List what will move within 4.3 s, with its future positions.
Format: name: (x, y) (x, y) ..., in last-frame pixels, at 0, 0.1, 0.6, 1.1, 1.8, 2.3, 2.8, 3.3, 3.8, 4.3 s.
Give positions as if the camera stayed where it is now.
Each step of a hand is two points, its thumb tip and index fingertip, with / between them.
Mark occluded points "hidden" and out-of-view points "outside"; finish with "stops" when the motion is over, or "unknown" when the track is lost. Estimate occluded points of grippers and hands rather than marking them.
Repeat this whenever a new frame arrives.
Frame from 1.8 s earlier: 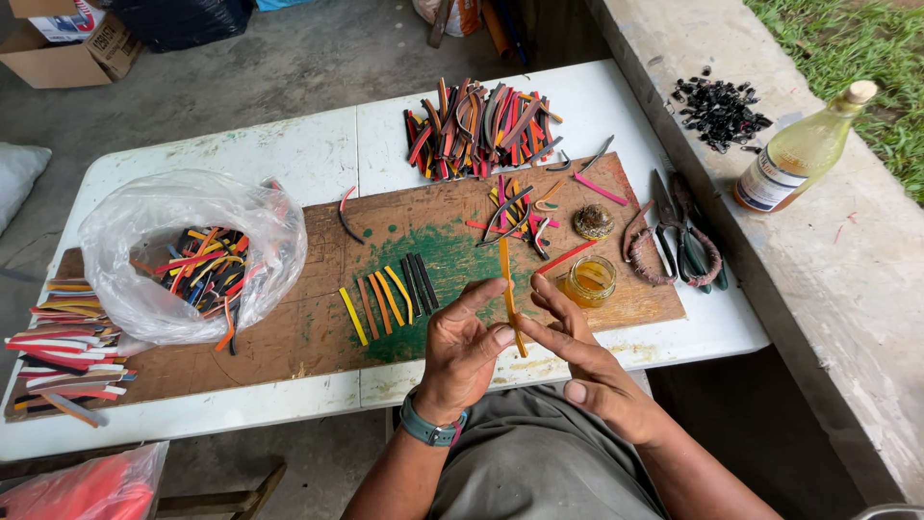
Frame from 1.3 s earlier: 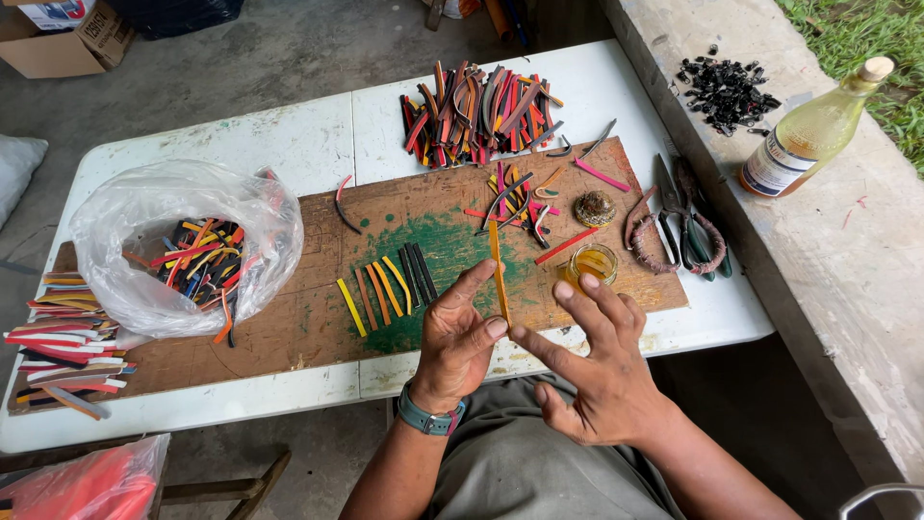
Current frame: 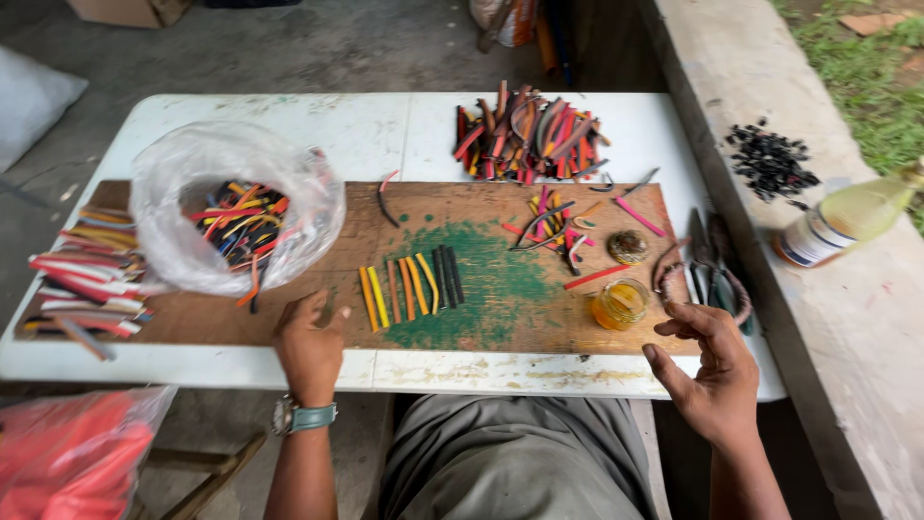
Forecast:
red strip: (596, 276) (596, 276) (596, 276) (596, 276) (557, 292) (554, 312) (573, 342) stops
left hand: (348, 307)/(327, 292) (369, 293)/(356, 285) (538, 232)/(534, 223) (572, 275)/(569, 271) (542, 313)/(553, 299) (547, 317)/(553, 298) (559, 352)/(576, 304) stops
right hand: (649, 348)/(671, 304) (664, 337)/(685, 299) (690, 328)/(685, 296) (649, 339)/(668, 294) (617, 337)/(617, 294) (641, 350)/(638, 302) (649, 391)/(611, 308) (621, 387)/(607, 308) (609, 390)/(599, 317) (598, 397)/(589, 335)

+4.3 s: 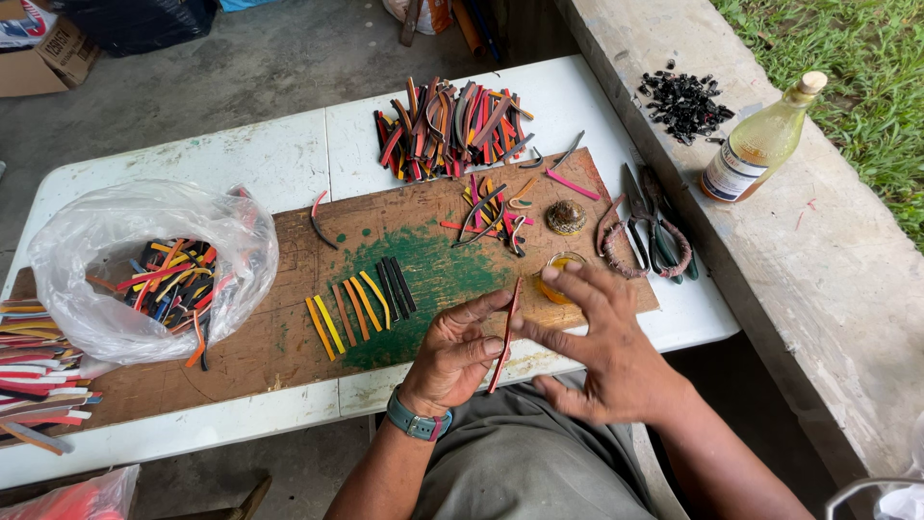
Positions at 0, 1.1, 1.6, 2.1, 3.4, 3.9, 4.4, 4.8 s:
red strip: (507, 335) (500, 315) (500, 311) (499, 304) (502, 315) (502, 324) (493, 324) (490, 337)
left hand: (497, 345)/(507, 295) (491, 342)/(495, 287) (491, 338)/(497, 282) (491, 338)/(496, 276) (493, 354)/(499, 286) (492, 363)/(498, 295) (486, 365)/(492, 295) (480, 373)/(489, 303)
right hand: (542, 387)/(521, 328) (548, 390)/(525, 318) (530, 400)/(504, 346) (524, 410)/(508, 372) (531, 378)/(511, 330) (532, 374)/(512, 322) (525, 408)/(499, 350) (532, 346)/(516, 284)

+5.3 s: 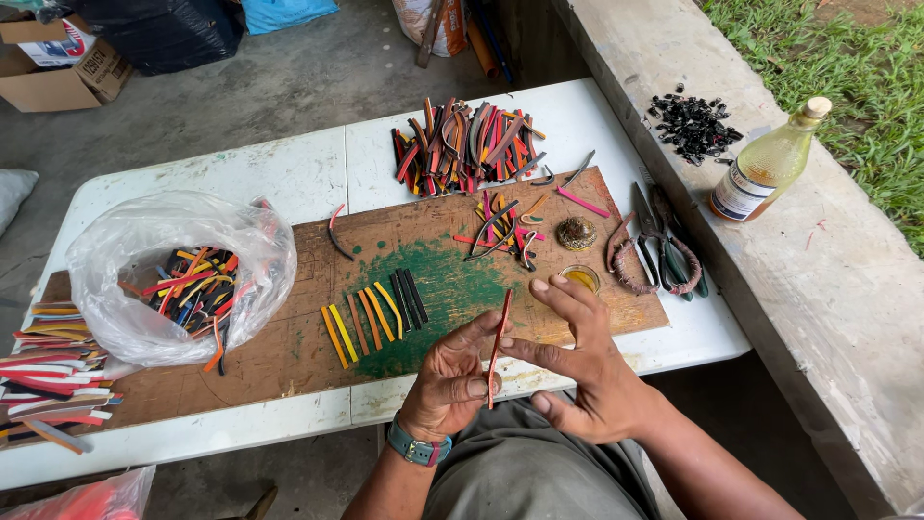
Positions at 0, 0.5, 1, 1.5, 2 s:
red strip: (497, 348) (511, 364) (320, 335) (313, 346) (313, 346)
left hand: (486, 385)/(496, 313) (496, 396)/(506, 331) (337, 366)/(316, 321) (316, 363)/(291, 329) (416, 306)/(415, 289)
right hand: (536, 393)/(508, 336) (567, 326)/(574, 283) (597, 351)/(599, 326) (559, 384)/(564, 351) (599, 345)/(600, 298)

